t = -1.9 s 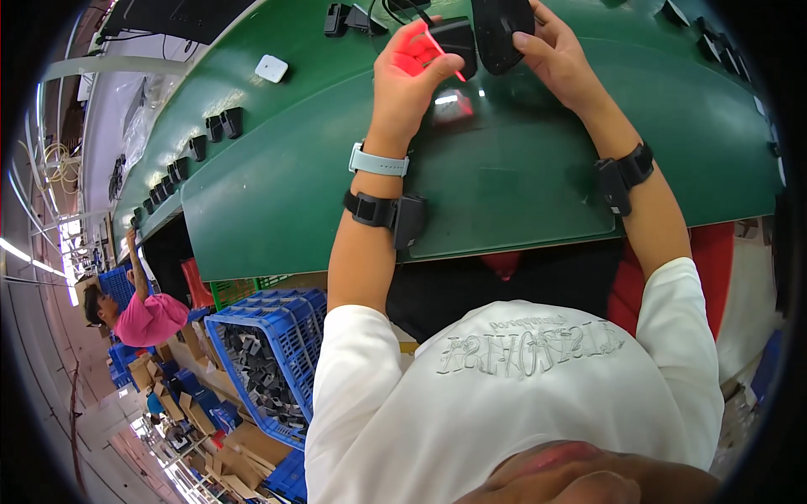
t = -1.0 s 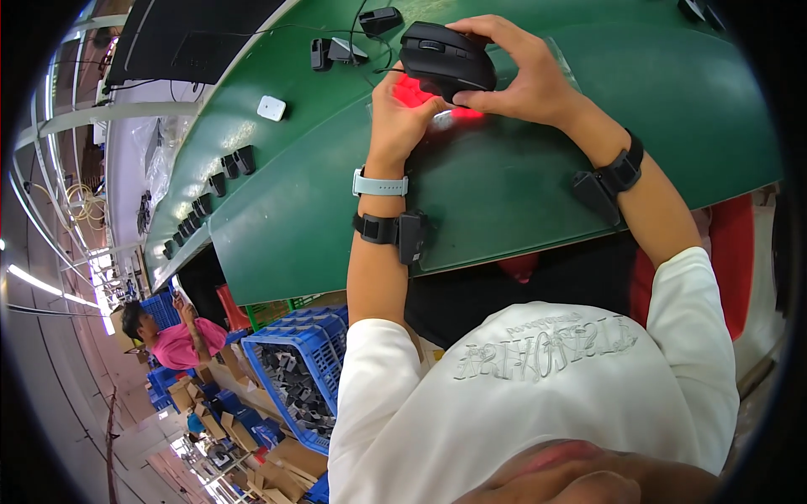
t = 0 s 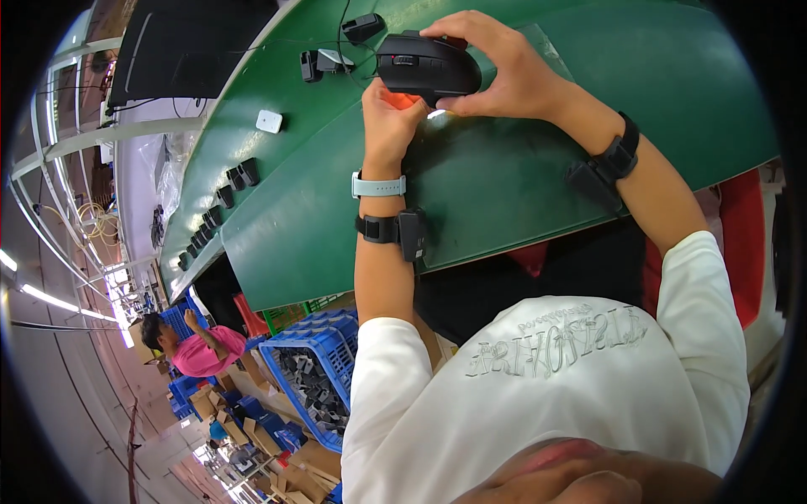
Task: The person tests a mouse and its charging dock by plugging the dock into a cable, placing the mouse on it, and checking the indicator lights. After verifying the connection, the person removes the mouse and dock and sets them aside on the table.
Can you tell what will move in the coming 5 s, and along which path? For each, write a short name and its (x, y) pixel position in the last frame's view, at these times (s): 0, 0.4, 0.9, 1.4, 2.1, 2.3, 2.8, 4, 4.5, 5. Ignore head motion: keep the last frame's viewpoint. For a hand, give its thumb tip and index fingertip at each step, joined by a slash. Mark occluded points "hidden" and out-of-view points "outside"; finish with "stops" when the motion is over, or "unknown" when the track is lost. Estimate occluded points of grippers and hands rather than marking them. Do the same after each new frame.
black wireless mouse: (429, 67) (452, 117) (470, 137) (470, 137) (470, 137) (470, 137) (470, 137) (470, 137) (470, 137) (453, 38)
black charging dock with white base: (420, 97) (382, 75) (422, 77) (422, 80) (416, 76) (392, 81) (247, 183) stops
black charging dock with white base: (269, 121) (269, 121) (269, 121) (269, 121) (269, 121) (269, 121) (271, 125) (424, 71) (376, 64) (402, 57)
black charging cable: (367, 77) (393, 49) (432, 14) (426, 19) (432, 44) (437, 43) (429, 29) (441, 29) (371, 30) (363, 40)
left hand: (437, 95)/(421, 76) (405, 78)/(374, 55) (438, 84)/(414, 68) (441, 88)/(422, 70) (452, 95)/(418, 61) (408, 87)/(386, 62) (261, 130)/(243, 149) (396, 64)/(415, 68) (355, 76)/(373, 63) (399, 72)/(379, 46)
right hand: (449, 97)/(424, 33) (480, 127)/(441, 84) (459, 79)/(450, 56) (456, 60)/(444, 47) (455, 58)/(451, 47) (464, 41)/(463, 34) (465, 32)/(468, 28) (459, 64)/(458, 52) (471, 112)/(437, 69) (462, 49)/(441, 17)

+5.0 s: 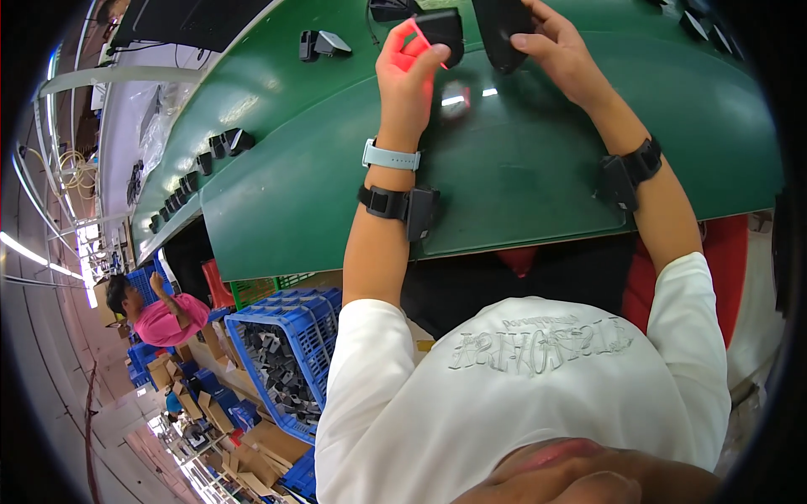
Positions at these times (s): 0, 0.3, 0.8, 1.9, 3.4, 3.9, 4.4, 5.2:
black wireless mouse: (502, 28) (501, 25) (485, 34) (488, 120) (495, 120) stops
black charging dock with white base: (241, 141) (241, 141) (241, 141) (241, 141) (241, 141) (241, 141) (222, 148) (237, 135)
black charging dock with white base: (438, 35) (464, 39) (464, 61) (451, 42) (380, 54) (259, 126) (252, 125) (252, 125)
black charging dock with white base: (332, 44) (332, 44) (332, 44) (332, 44) (332, 44) (332, 44) (332, 44) (281, 63)
black charging cable: (409, 8) (431, 7) (412, 37) (472, 2) (490, 14) (475, 16) stops
left hand: (439, 47)/(423, 18) (471, 63)/(439, 25) (476, 74)/(458, 34) (456, 57)/(439, 34) (405, 56)/(389, 27) (282, 75)/(256, 83) (234, 142)/(221, 148) (319, 51)/(285, 63)
right hand: (512, 40)/(494, 6) (501, 40)/outside (501, 77)/(513, 10) (505, 124)/(485, 89) (521, 18)/(520, 15) (504, 32)/(506, 25) (504, 37)/(506, 32) (498, 41)/(499, 34)

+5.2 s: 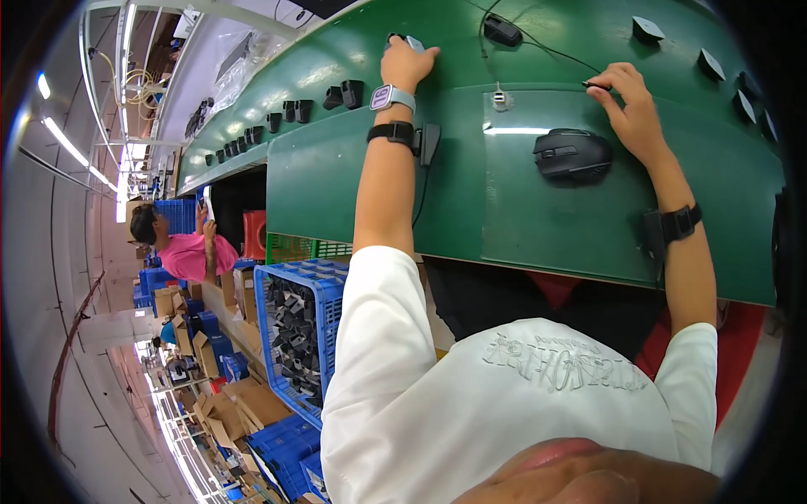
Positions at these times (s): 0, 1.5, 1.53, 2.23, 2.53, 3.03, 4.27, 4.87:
black wireless mouse: (572, 156) (572, 156) (572, 156) (610, 80) (607, 77) (594, 80) (574, 163) (574, 165)
black charging dock with white base: (412, 47) (551, 80) (541, 74) (559, 73) (576, 80) (564, 98) (555, 85) (579, 102)
black charging cable: (581, 63) (573, 53) (554, 46) (542, 40) (560, 45) (530, 57) (583, 52) (618, 71)
left hand: (432, 47)/(397, 48) (564, 92)/(555, 65) (557, 82)/(547, 63) (547, 72)/(548, 54) (575, 95)/(559, 61) (566, 108)/(564, 77) (565, 95)/(550, 73) (590, 116)/(582, 86)
right hand: (595, 89)/(597, 84) (596, 94)/(595, 60) (595, 110)/(593, 64) (616, 90)/(606, 46) (598, 89)/(605, 50) (589, 116)/(614, 59) (585, 180)/(571, 140) (590, 100)/(593, 56)

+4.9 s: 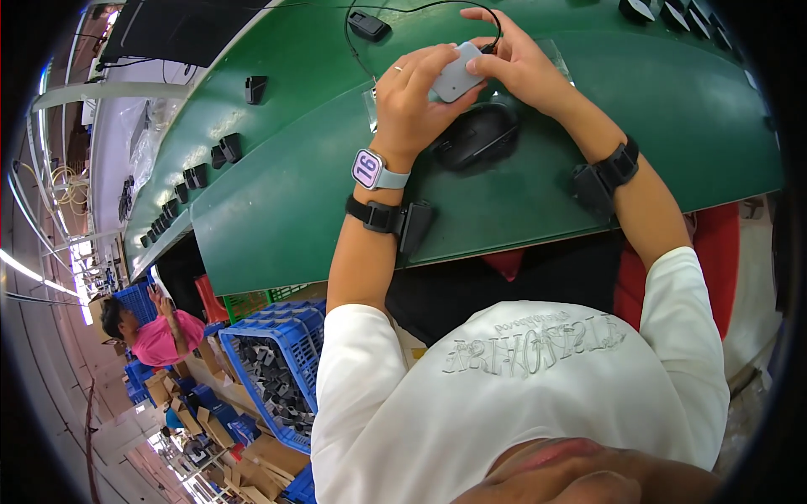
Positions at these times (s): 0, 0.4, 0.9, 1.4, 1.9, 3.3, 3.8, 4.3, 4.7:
black charging dock with white base: (458, 72) (461, 75) (458, 74) (458, 73) (443, 71) (223, 148) (228, 155) stops
black charging dock with white base: (255, 89) (255, 89) (255, 89) (255, 89) (255, 89) (255, 89) (254, 62) (464, 54) (444, 69)
black charging cable: (497, 23) (499, 25) (502, 22) (503, 21) (488, 23) (432, 35) (435, 42) (460, 38) (459, 43)
left hand: (477, 82)/(456, 54) (484, 85)/(457, 54) (483, 85)/(460, 57) (479, 83)/(461, 54) (466, 80)/(451, 57) (237, 123)/(228, 140) (282, 67)/(258, 65) (438, 80)/(429, 41) (441, 87)/(434, 51)
right hand: (473, 65)/(465, 16) (476, 65)/(467, 19) (477, 66)/(463, 22) (477, 65)/(462, 22) (493, 45)/outside (471, 55)/(470, 49) (472, 55)/(475, 55) (475, 48)/(475, 51) (473, 61)/(475, 64)

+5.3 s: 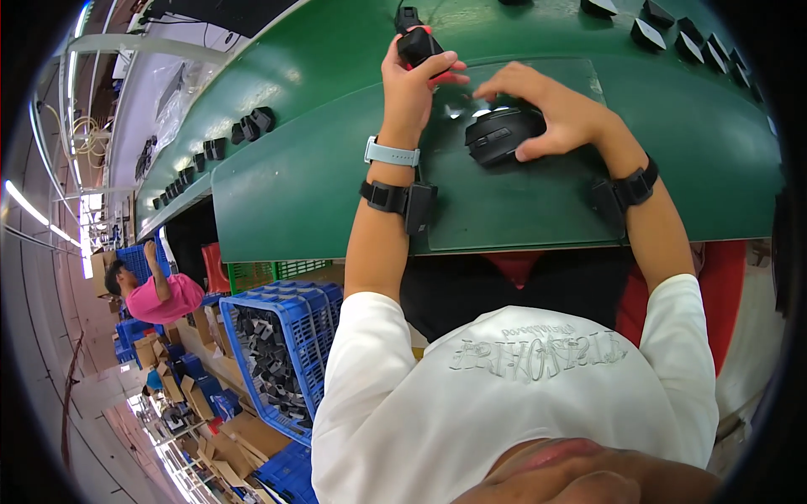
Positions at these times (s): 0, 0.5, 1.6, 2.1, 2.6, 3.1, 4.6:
black wireless mouse: (504, 136) (516, 36) (511, 68) (508, 140) stops
black charging dock with white base: (421, 52) (452, 48) (457, 47) (472, 60) (500, 75) (514, 75) (486, 73)
black charging cable: (402, 10) (414, 14) (440, 14) (507, 20) (514, 27) (508, 35) (500, 36)
left hand: (450, 52)/(428, 33) (437, 42)/(445, 25) (469, 52)/(453, 24) (491, 70)/(471, 48) (509, 89)/(505, 64) (514, 92)/(514, 75) (502, 86)/(488, 63)
right hand: (524, 144)/(488, 90) (533, 39)/(514, 17) (527, 90)/(512, 40) (515, 116)/(504, 86) (519, 79)/(510, 55) (522, 81)/(509, 60) (518, 72)/(510, 62)

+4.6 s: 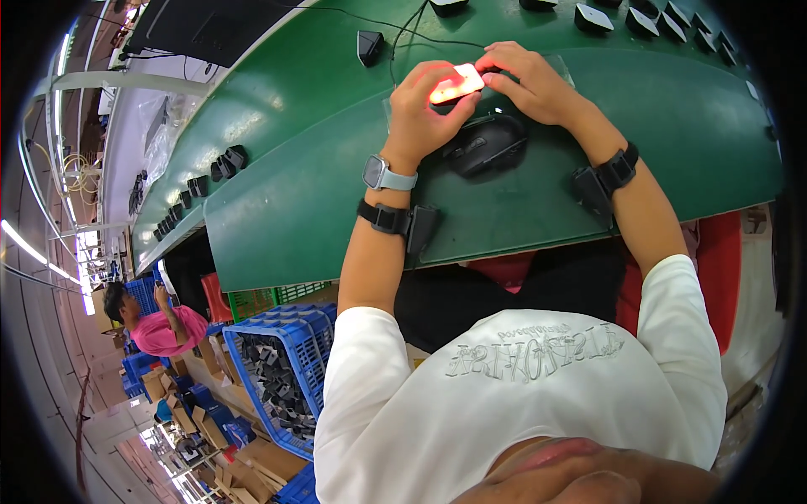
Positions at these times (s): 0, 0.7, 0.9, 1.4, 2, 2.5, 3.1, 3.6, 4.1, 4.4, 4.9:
black wireless mouse: (485, 146) (485, 146) (485, 146) (485, 146) (485, 146) (485, 146) (485, 146) (480, 143) (487, 44) (476, 49) (470, 60)
black charging dock with white base: (456, 84) (458, 82) (453, 90) (336, 89) (284, 110) stops
black charging dock with white base: (369, 47) (369, 47) (369, 47) (369, 47) (359, 48) (436, 75) (446, 89) (410, 53) (458, 65) (451, 69) (442, 90)
black charging cable: (469, 44) (431, 45) (421, 45) (459, 47) (468, 51) (472, 43) (470, 49) (402, 23) (416, 28) (412, 47) (400, 58)
left hand: (476, 94)/(460, 73) (487, 97)/(468, 67) (474, 100)/(478, 70) (364, 78)/(336, 68) (360, 49)/(325, 49) (430, 82)/(438, 72) (448, 98)/(451, 84) (384, 49)/(410, 37) (465, 76)/(437, 42) (466, 88)/(441, 52) (463, 89)/(446, 56)
right hand: (490, 79)/(482, 69) (500, 73)/(494, 69) (496, 69)/(489, 70) (486, 71)/(485, 66) (484, 91)/(487, 87) (485, 66)/(486, 65) (481, 82)/(486, 82) (512, 158)/(464, 117) (492, 63)/(491, 19) (485, 77)/(486, 22) (480, 92)/(478, 33)

